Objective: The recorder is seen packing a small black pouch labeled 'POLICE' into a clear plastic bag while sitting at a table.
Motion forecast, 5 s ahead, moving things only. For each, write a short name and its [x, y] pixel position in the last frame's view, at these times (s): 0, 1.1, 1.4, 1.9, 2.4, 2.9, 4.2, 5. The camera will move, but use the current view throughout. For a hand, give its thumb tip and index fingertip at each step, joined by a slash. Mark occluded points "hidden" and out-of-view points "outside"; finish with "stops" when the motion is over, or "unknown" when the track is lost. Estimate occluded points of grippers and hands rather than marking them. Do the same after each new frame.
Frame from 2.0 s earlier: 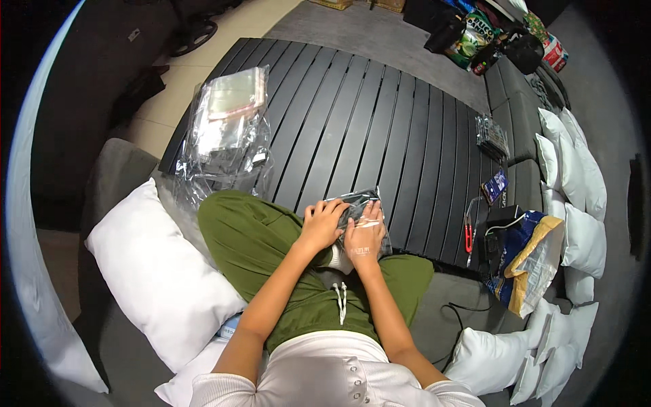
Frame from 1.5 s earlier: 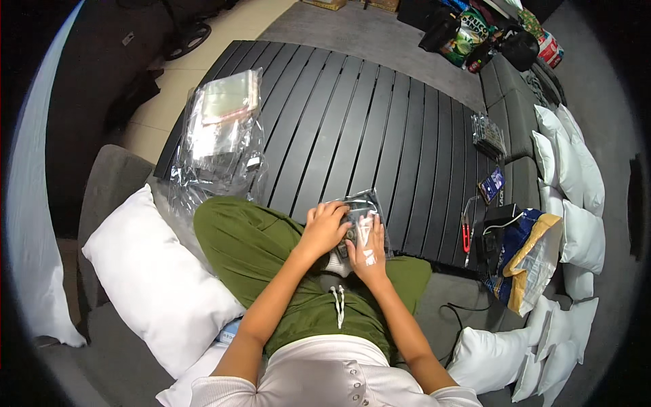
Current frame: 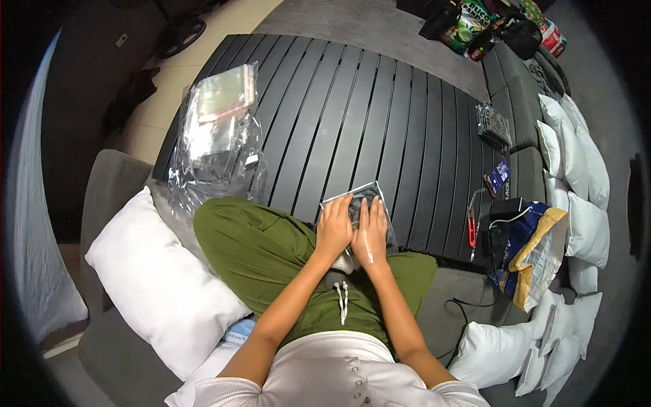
dark POLICE pouch in clear plastic bag: [355, 211] [356, 213] [354, 213] [354, 211] [365, 214] [364, 213] [383, 214] [392, 206]
left hand: [346, 214]/[349, 195] [388, 268]/[395, 246] [386, 267]/[392, 248] [384, 254]/[387, 233] [357, 205]/[358, 187] unknown
right hand: [358, 224]/[368, 199] [357, 238]/[365, 217] [349, 238]/[353, 216] [352, 241]/[358, 217] [379, 219]/[385, 198] [365, 223]/[375, 193] [404, 230]/[409, 220] [396, 208]/[406, 189]

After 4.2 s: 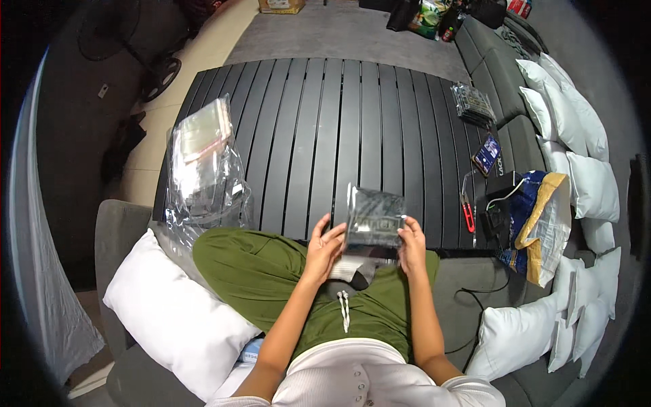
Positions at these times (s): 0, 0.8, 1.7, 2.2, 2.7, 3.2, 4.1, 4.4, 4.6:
dark POLICE pouch in clear plastic bag: [374, 218] [383, 208] [383, 214] [390, 248] [375, 226] [382, 228] [371, 237] [378, 237] [379, 239]
left hand: [342, 236]/[331, 218] [379, 206]/[378, 184] [357, 245]/[370, 225] [365, 206]/[370, 207] [360, 203]/[356, 187] [355, 197]/[360, 196] [362, 209]/[364, 202] [368, 213]/[372, 208] [371, 215]/[374, 209]
right hand: [399, 230]/[402, 218] [387, 209]/[394, 188] [400, 248]/[399, 233] [431, 212]/[424, 215] [399, 200]/[400, 193] [410, 199]/[409, 200] [369, 207]/[369, 200] [377, 208]/[377, 204] [379, 209]/[380, 207]

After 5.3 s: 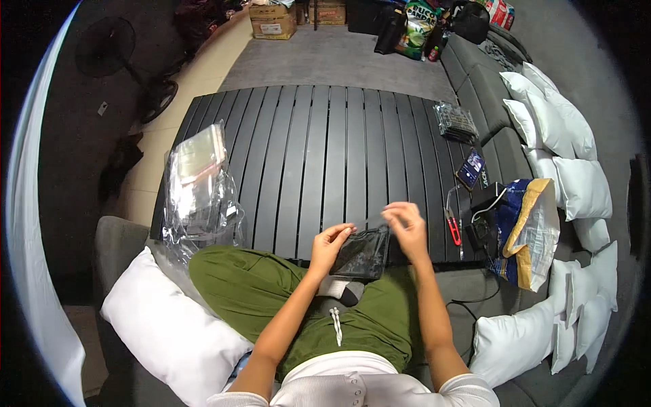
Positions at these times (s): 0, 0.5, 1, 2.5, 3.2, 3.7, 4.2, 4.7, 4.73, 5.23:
dark POLICE pouch in clear plastic bag: [361, 253] [359, 258] [356, 257] [352, 259] [351, 258] [351, 257] [353, 259] [348, 251] [348, 251] [345, 242]
thin clear adhesive backing strip: hidden hidden hidden hidden hidden hidden [350, 226] [393, 206] [394, 206] [446, 214]
left hand: [348, 230]/[352, 226] [350, 234]/[353, 228] [348, 232]/[354, 229] [343, 227]/[345, 228] [342, 227]/[347, 229] [340, 226]/[347, 232] [348, 228]/[351, 229] [329, 220]/[333, 222] [327, 220]/[331, 221] [314, 211]/[319, 211]
right hand: [387, 216]/[388, 214] [359, 231]/[362, 224] [358, 234]/[361, 227] [352, 234]/[355, 223] [350, 232]/[355, 227] [349, 232]/[353, 229] [352, 222]/[354, 221] [414, 195]/[411, 194] [420, 196]/[416, 194] [466, 215]/[465, 213]

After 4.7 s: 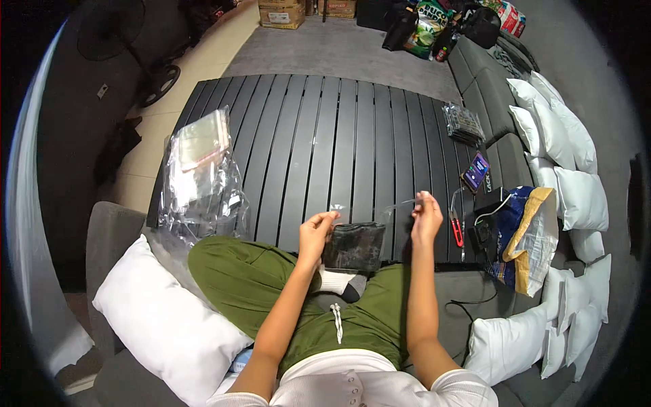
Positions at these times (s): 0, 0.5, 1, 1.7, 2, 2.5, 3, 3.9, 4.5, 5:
thin clear adhesive backing strip: [401, 203] [450, 215] [443, 218] stops
left hand: [335, 214]/[339, 215] [322, 204]/[326, 204] [341, 222]/[332, 197] [342, 214]/[346, 210] [342, 210]/[348, 209] [339, 206]/[337, 205] [337, 198]/[338, 199] [332, 214]/[335, 211] [331, 220]/[334, 216] [318, 224]/[326, 220]
right hand: [428, 195]/[424, 193] [470, 218]/[469, 215] [415, 231]/[428, 212] [378, 214]/[372, 214] [382, 211]/[374, 211] [383, 214]/[381, 211] [385, 206]/[383, 204] [388, 220]/[385, 215] [391, 225]/[386, 220] [401, 236]/[391, 229]

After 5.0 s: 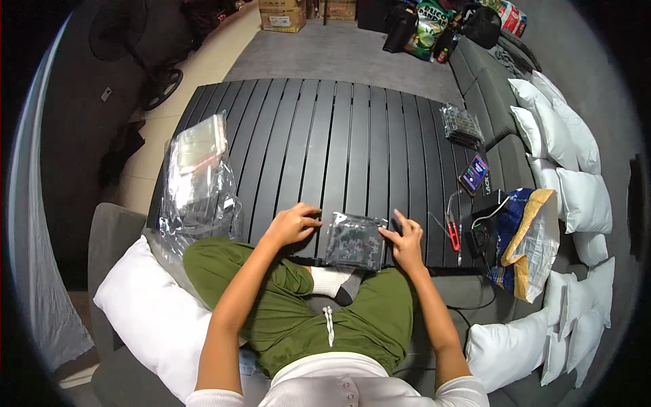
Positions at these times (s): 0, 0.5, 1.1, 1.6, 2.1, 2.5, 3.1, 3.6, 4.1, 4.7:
dark POLICE pouch in clear plastic bag: [356, 241] [359, 240] [352, 228] [351, 228] [353, 231] [350, 233] [351, 240] [351, 249] [351, 246] [355, 237]
left hand: [310, 227]/[318, 223] [351, 211]/[336, 195] [306, 243]/[311, 229] [350, 222]/[349, 205] [349, 224]/[346, 204] [334, 227]/[314, 208] [337, 237]/[336, 229] [336, 242]/[337, 237] [340, 258]/[340, 238] [320, 233]/[312, 214]
right hand: [394, 239]/[383, 231] [386, 230]/[393, 217] [401, 265]/[399, 252] [351, 223]/[355, 205] [376, 224]/[390, 204] [379, 235]/[386, 226] [379, 241]/[375, 229] [372, 260]/[371, 245] [372, 265]/[370, 249] [408, 233]/[414, 218]

